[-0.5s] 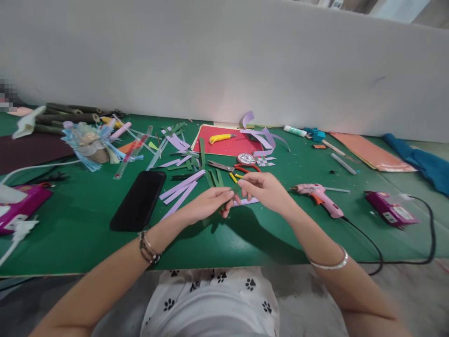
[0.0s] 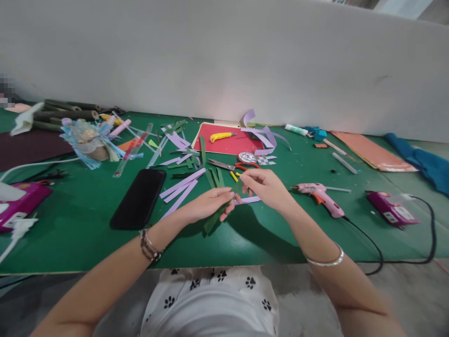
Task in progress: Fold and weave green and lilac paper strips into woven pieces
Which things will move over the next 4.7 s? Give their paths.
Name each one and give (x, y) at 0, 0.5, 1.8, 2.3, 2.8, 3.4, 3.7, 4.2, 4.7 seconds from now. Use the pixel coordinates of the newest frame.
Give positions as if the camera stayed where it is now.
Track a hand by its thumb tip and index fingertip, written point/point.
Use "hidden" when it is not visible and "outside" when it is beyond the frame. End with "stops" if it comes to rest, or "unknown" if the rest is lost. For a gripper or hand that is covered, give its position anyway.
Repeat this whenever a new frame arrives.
long green paper strip: (220, 212) (235, 192) (234, 210) (302, 173) (328, 181) (354, 148) (317, 114) (250, 197) (244, 208)
lilac paper strip: (247, 199) (247, 199) (247, 199) (247, 199) (247, 197) (237, 187) (237, 189) (234, 195) (229, 191)
left hand: (236, 192)/(237, 206) (234, 196)/(229, 210) (241, 196)/(217, 195) (234, 206)/(233, 196) (232, 208)/(230, 201) (225, 201)/(219, 204) (224, 203)/(219, 208) (220, 204)/(217, 208) (217, 202)/(217, 204)
right hand: (240, 178)/(244, 190) (243, 181)/(248, 197) (239, 210)/(246, 212) (298, 176)/(293, 184) (373, 159)/(361, 165) (357, 136)/(339, 144) (338, 131)/(334, 131) (259, 213)/(260, 216) (253, 223)/(256, 227)

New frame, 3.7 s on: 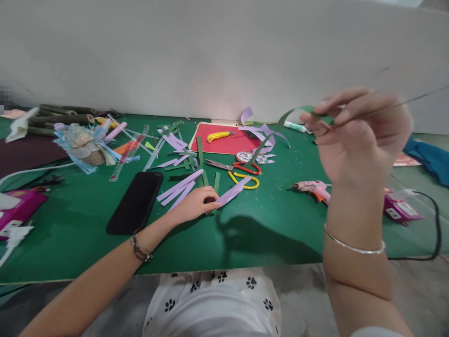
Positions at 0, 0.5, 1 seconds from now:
long green paper strip: (312, 111) (249, 198) (242, 209)
lilac paper strip: (234, 191) (230, 197) (225, 194)
right hand: (335, 129)/(330, 129) (258, 214)/(259, 217) (252, 224)/(256, 228)

